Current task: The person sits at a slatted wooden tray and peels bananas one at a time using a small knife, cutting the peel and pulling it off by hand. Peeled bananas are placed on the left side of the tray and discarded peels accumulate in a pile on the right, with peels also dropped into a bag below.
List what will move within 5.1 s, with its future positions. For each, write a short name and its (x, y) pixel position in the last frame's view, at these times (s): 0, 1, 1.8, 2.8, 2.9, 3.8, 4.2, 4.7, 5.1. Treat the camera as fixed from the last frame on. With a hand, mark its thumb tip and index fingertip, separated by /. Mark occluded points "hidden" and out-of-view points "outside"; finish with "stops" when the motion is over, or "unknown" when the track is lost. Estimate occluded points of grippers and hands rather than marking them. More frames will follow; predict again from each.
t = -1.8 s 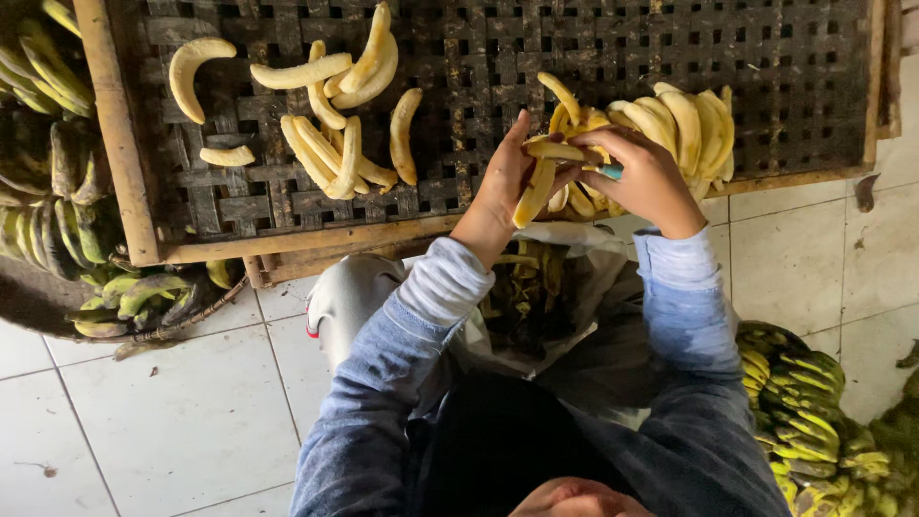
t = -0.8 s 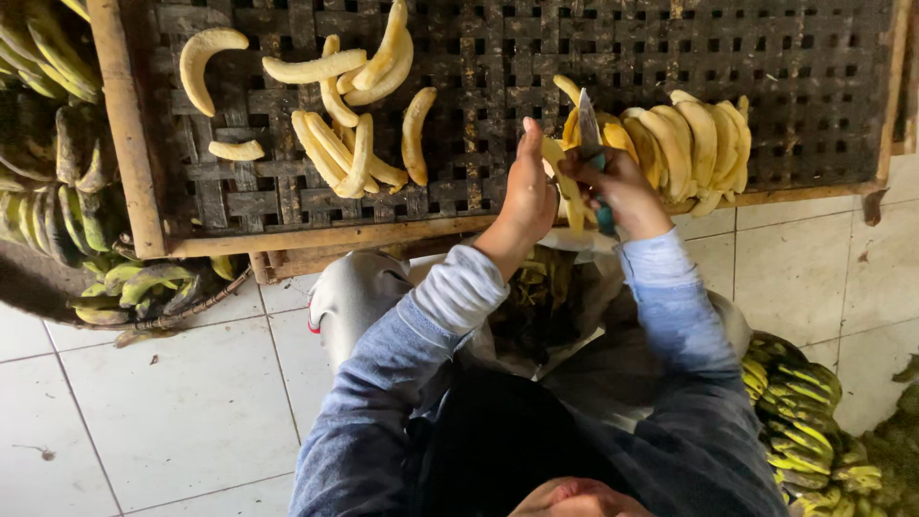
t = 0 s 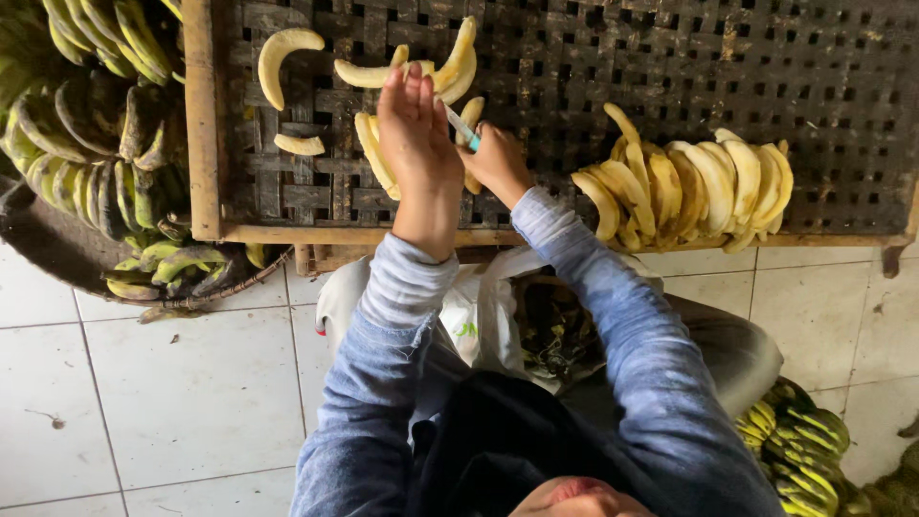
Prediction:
small knife with teal handle: (464, 131) (644, 212) (668, 230) (593, 232) (589, 230) hidden hidden hidden hidden
peeled dark yellow banana: (470, 141) (553, 175) (542, 172) (539, 152) (537, 153) (566, 180) (569, 194) (588, 226) (591, 214)
left hand: (385, 76)/(397, 58) (502, 104)/(539, 95) (487, 107)/(525, 102) (479, 106)/(492, 72) (480, 105)/(495, 73) (531, 125)/(551, 116) (542, 139)/(561, 133) (554, 150)/(594, 157) (520, 123)/(519, 118)
right hand: (437, 132)/(468, 126) (598, 213)/(595, 202) (622, 238)/(615, 235) (599, 243)/(601, 203) (598, 241)/(598, 204) (599, 215)/(595, 178) (597, 205)/(592, 168) (603, 188)/(606, 152) (618, 142)/(632, 132)

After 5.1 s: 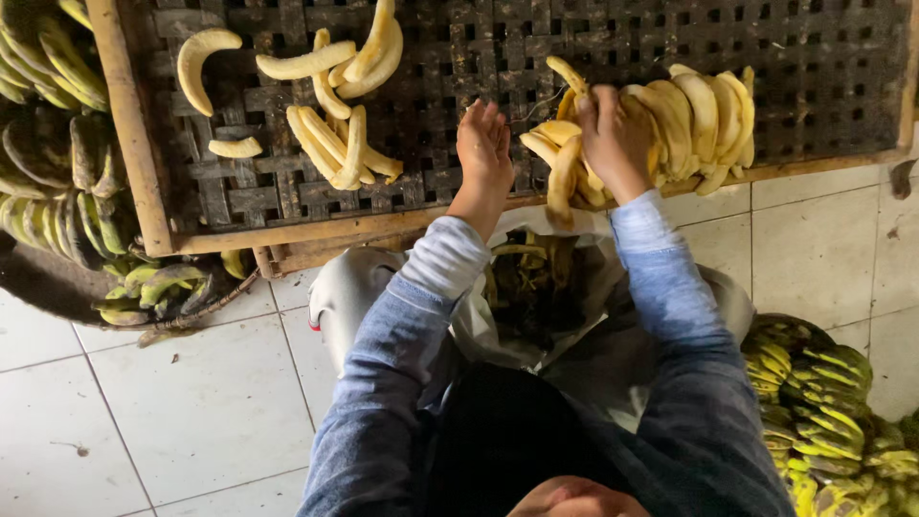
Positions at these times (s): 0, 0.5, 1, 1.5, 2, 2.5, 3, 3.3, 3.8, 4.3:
small knife with teal handle: hidden (515, 131) (533, 108) (561, 73) (533, 175) hidden hidden hidden hidden (610, 94)
peeled pale banana: (376, 40) (376, 40) (401, 38) (514, 84) (470, 98) (488, 113) (519, 137) (533, 147) (540, 165) (551, 162)
left hand: (473, 98)/(476, 93) (424, 75)/(423, 58) (328, 74)/(327, 50) (456, 27)/outside (412, 58)/(427, 39) (424, 65)/(448, 55) (474, 84)/(498, 83) (503, 92)/(524, 99) (526, 121)/(556, 109) (525, 121)/(511, 117)
right hand: (576, 101)/(590, 88) (502, 141)/(523, 128) (402, 73)/(387, 52) (533, 76)/(534, 66) (539, 186)/(532, 142) (535, 182)/(531, 138) (546, 157)/(539, 117) (552, 153)/(543, 111) (550, 141)/(550, 106) (597, 97)/(616, 42)

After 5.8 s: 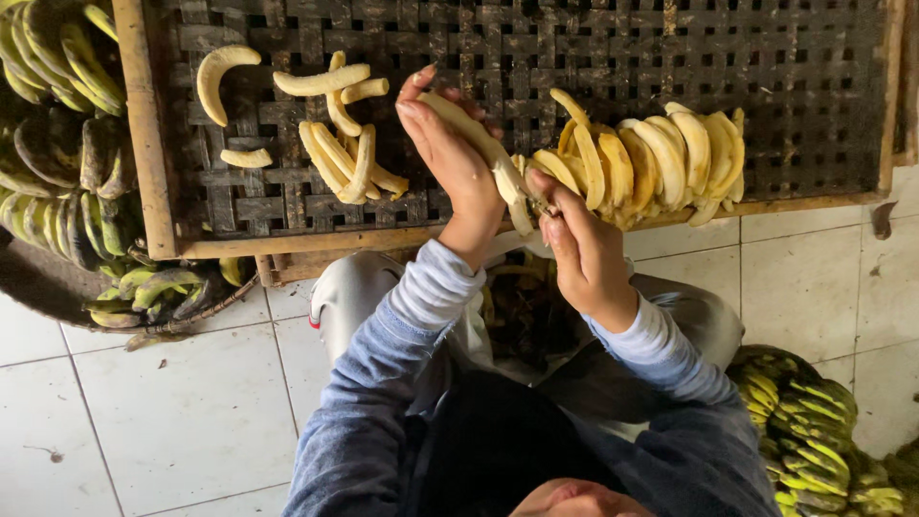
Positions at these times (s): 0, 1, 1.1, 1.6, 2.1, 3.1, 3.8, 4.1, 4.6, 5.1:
small knife with teal handle: (546, 208) hidden hidden hidden hidden (581, 183) (586, 173) (561, 188) (501, 149) (452, 139)
peeled curved banana: (485, 149) (493, 149) (501, 154) (531, 169) (540, 192) (526, 198) (484, 185) (527, 183) (519, 197) (519, 197)
left hand: (402, 104)/(429, 72) (423, 96)/(452, 81) (436, 96)/(463, 89) (482, 106)/(512, 108) (524, 125)/(547, 133) (529, 145)/(555, 144) (465, 133)/(481, 121) (515, 131)/(498, 109) (377, 101)/(366, 84) (246, 98)/(236, 78)
right hand: (554, 216)/(541, 172) (537, 204)/(529, 166) (538, 202)/(533, 165) (553, 185)/(549, 145) (549, 170)/(556, 138) (567, 192)/(565, 152) (559, 171)/(576, 158) (541, 188)/(535, 189) (498, 155)/(499, 140) (374, 161)/(347, 153)

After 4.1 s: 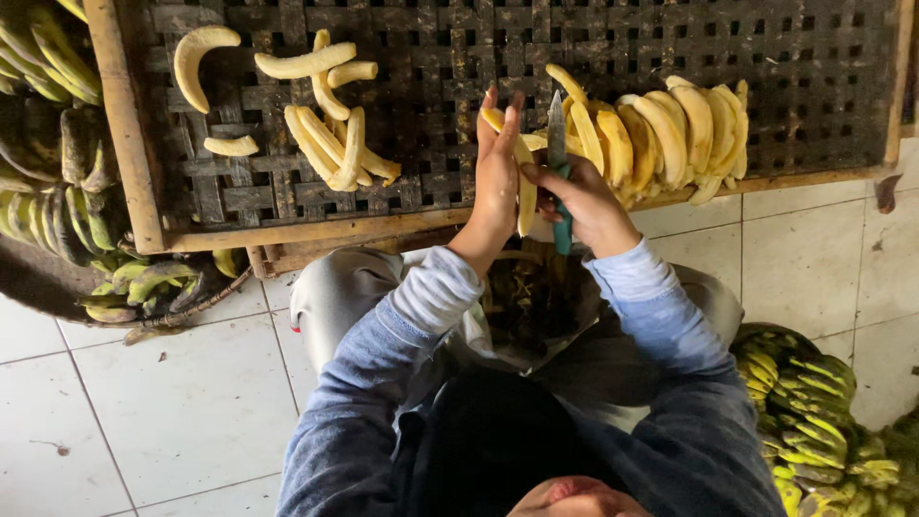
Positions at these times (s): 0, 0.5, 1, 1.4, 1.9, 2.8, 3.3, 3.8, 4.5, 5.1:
small knife with teal handle: (559, 169) (496, 130) (444, 121) (525, 106) (579, 179) (548, 210) (544, 214) hidden hidden hidden
peeled pale banana: (353, 149) (353, 149) (352, 136) (475, 94) (544, 150) (479, 140) (492, 147) (524, 162) (540, 184) (531, 171)
left hand: (509, 111)/(492, 88) (365, 82)/(353, 65) (227, 83)/(215, 61) (313, 36)/(305, 22) (505, 87)/(519, 48) (411, 85)/(452, 55) (432, 89)/(475, 82) (475, 96)/(512, 99) (535, 114)/(572, 119) (480, 107)/(555, 118)
right hand: (538, 170)/(532, 171) (493, 136)/(494, 121) (364, 146)/(336, 138) (504, 115)/(510, 89) (573, 156)/(554, 165) (554, 219)/(545, 177) (545, 220)/(541, 174) (548, 172)/(546, 129) (574, 150)/(576, 120) (546, 200)/(541, 165)

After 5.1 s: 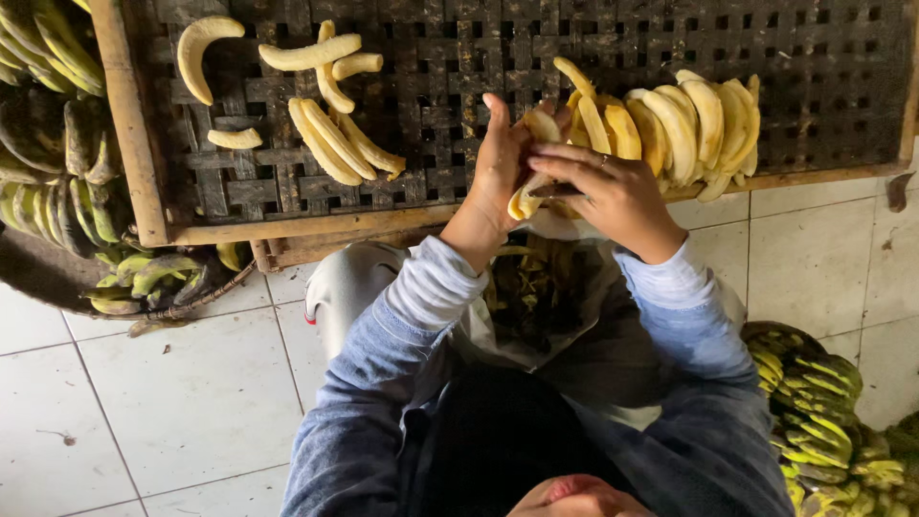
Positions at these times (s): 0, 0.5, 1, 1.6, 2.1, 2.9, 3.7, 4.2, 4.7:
small knife with teal handle: hidden (571, 157) (305, 43) outside (576, 157) (543, 190) hidden hidden (583, 186)
peeled crescent-shaped banana: (192, 46) (192, 46) (192, 46) (290, 7) (513, 113) (483, 125) (521, 137) (554, 161) (535, 175)
left hand: (485, 100)/(562, 111) (455, 99)/(464, 90) (229, 120)/(222, 90) (243, 68)/(226, 48) (465, 64)/(483, 33) (418, 80)/(446, 58) (472, 85)/(500, 82) (538, 103)/(570, 92) (535, 120)/(551, 103)
right hand: (552, 195)/(546, 159) (547, 174)/(559, 161) (285, 54)/(285, 40) (307, 20)/(314, 0) (569, 132)/(556, 153) (545, 198)/(534, 156) (542, 165)/(543, 119) (569, 136)/(573, 96) (555, 189)/(551, 147)

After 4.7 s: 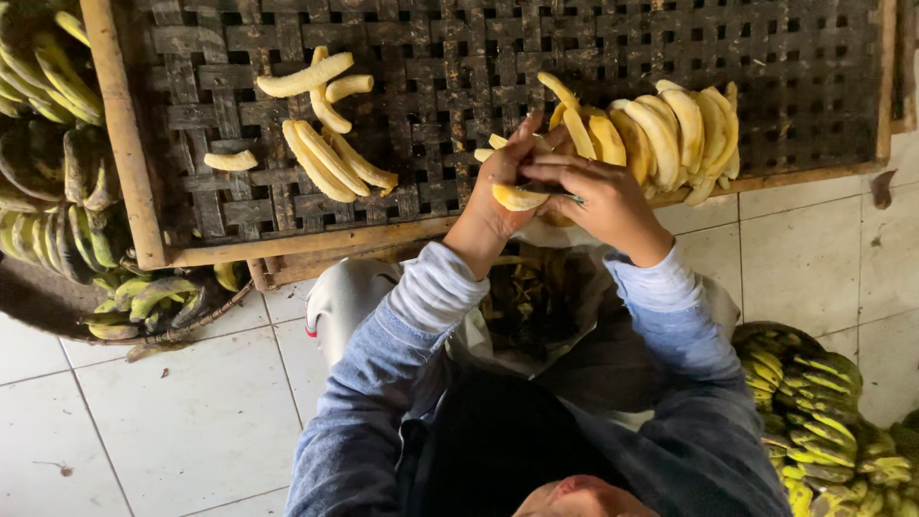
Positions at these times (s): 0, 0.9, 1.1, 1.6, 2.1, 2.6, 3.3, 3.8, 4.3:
small knife with teal handle: (572, 195) (374, 152) (399, 154) (486, 159) (542, 186) (531, 204) hidden hidden (588, 96)
peeled slender banana: (330, 159) (330, 159) (327, 155) (442, 141) (489, 120) (490, 138) (511, 144) (535, 167) (542, 172)
left hand: (523, 134)/(538, 117) (193, 119)/(196, 89) (233, 103)/(235, 83) (400, 70)/(398, 58) (440, 63)/(475, 61) (443, 81)/(466, 63) (483, 83)/(503, 75) (521, 106)/(541, 103) (524, 112)/(566, 98)
right hand: (545, 200)/(539, 160) (345, 156)/(359, 131) (336, 150)/(339, 123) (472, 152)/(454, 130) (536, 200)/(546, 151) (539, 209)/(533, 169) (545, 184)/(539, 143) (539, 160)/(550, 117) (586, 107)/(608, 60)

